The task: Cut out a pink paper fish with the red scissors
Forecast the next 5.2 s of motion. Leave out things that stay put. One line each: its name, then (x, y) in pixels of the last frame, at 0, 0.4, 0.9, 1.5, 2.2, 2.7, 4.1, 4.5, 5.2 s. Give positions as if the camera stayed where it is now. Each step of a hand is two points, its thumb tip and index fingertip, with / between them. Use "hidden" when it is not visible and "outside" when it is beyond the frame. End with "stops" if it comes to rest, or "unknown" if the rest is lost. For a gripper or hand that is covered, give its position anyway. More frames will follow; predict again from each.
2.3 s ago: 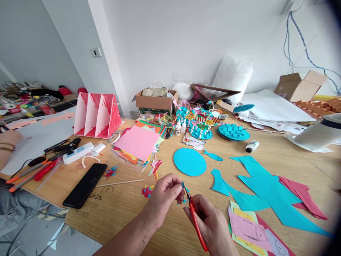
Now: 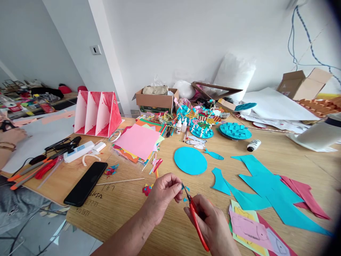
red-handled scissors: (194, 215) (194, 215) (195, 217) (195, 217) (194, 217) (194, 217) (197, 194) (191, 211) (191, 212)
right hand: (185, 205)/(195, 217) (185, 205)/(196, 217) (185, 206)/(195, 217) (185, 207)/(196, 218) (184, 207)/(196, 218) (184, 209)/(195, 218) (186, 192)/(191, 190) (183, 202)/(189, 210) (183, 204)/(187, 209)

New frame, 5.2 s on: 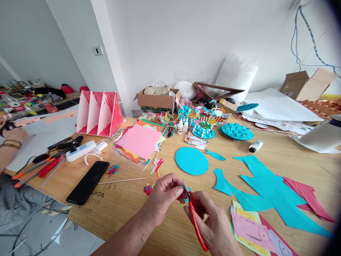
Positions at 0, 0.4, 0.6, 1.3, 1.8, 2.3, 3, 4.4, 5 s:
red-handled scissors: (193, 212) (193, 212) (193, 213) (200, 200) (199, 193) (197, 193) (189, 207) (190, 208) (195, 196)
left hand: (187, 189)/(186, 190) (187, 189)/(185, 190) (185, 187)/(185, 190) (185, 193)/(182, 195) (186, 189)/(185, 195) (187, 189)/(184, 192) (184, 183)/(181, 186) (181, 182)/(179, 184) (125, 167)/(125, 170)
right hand: (185, 203)/(189, 209) (186, 205)/(190, 210) (186, 205)/(193, 213) (188, 198)/(192, 196) (185, 192)/(192, 189) (185, 190)/(192, 188) (184, 198)/(186, 200) (184, 201)/(189, 207) (190, 191)/(194, 196)

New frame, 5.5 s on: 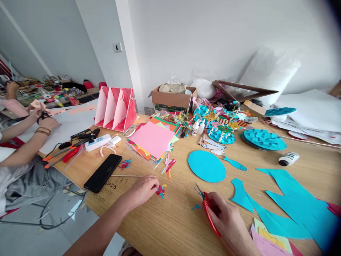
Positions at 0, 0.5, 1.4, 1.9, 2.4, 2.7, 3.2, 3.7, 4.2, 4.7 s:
red-handled scissors: (208, 208) (209, 207) (208, 207) (208, 204) (218, 202) (232, 202) (253, 205) (257, 204) (267, 206) (268, 206)
left hand: (156, 187)/(157, 193) (156, 181)/(159, 186) (203, 197)/(211, 187) (202, 187)/(200, 187) (190, 187)/(191, 189) (192, 194)/(196, 199) (189, 195)/(196, 191) (213, 217)/(218, 205) (208, 196)/(208, 197) (211, 200)/(215, 190)
right hand: (204, 201)/(207, 207) (208, 202)/(207, 205) (205, 201)/(207, 207) (210, 201)/(207, 196) (216, 195)/(216, 194) (224, 191)/(230, 198) (242, 190)/(243, 199) (245, 189)/(246, 197) (257, 192)/(257, 201) (258, 191)/(259, 201)

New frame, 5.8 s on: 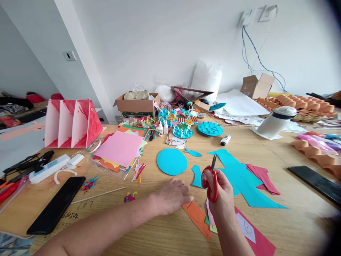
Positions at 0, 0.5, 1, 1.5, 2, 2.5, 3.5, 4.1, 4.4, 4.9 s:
red-handled scissors: (211, 180) (205, 181) (198, 184) (199, 183) (199, 184) (197, 184) (199, 184) (197, 184) (196, 184) (194, 184)
left hand: (187, 202)/(192, 200) (161, 192)/(170, 191) (146, 192)/(158, 182) (159, 203)/(172, 192) (170, 212)/(176, 200) (176, 215)/(180, 198) (168, 218)/(171, 199) (162, 209)/(167, 193) (162, 201)/(167, 189) (155, 210)/(162, 194)
right hand: (205, 170)/(208, 177) (197, 172)/(200, 178) (188, 178)/(192, 178) (190, 176)/(193, 179) (189, 176)/(192, 179) (187, 178)/(192, 180) (188, 176)/(193, 180) (188, 177)/(192, 179) (187, 178)/(191, 180) (186, 178)/(189, 181)

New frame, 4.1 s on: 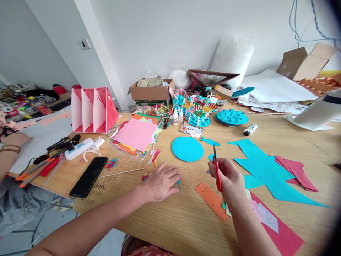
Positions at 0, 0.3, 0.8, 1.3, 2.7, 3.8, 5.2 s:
red-handled scissors: (217, 171) (216, 171) (214, 171) (214, 172) (210, 172) (207, 172) (207, 173)
left hand: (178, 190)/(183, 177) (178, 184)/(183, 174) (172, 191)/(178, 177) (170, 178)/(180, 170) (182, 193)/(180, 178) (179, 178)/(181, 180) (115, 156)/(115, 154)
right hand: (207, 164)/(211, 166) (206, 164)/(210, 167) (204, 165)/(208, 168) (205, 165)/(208, 168) (202, 165)/(207, 170) (200, 165)/(205, 171) (199, 168)/(204, 171)

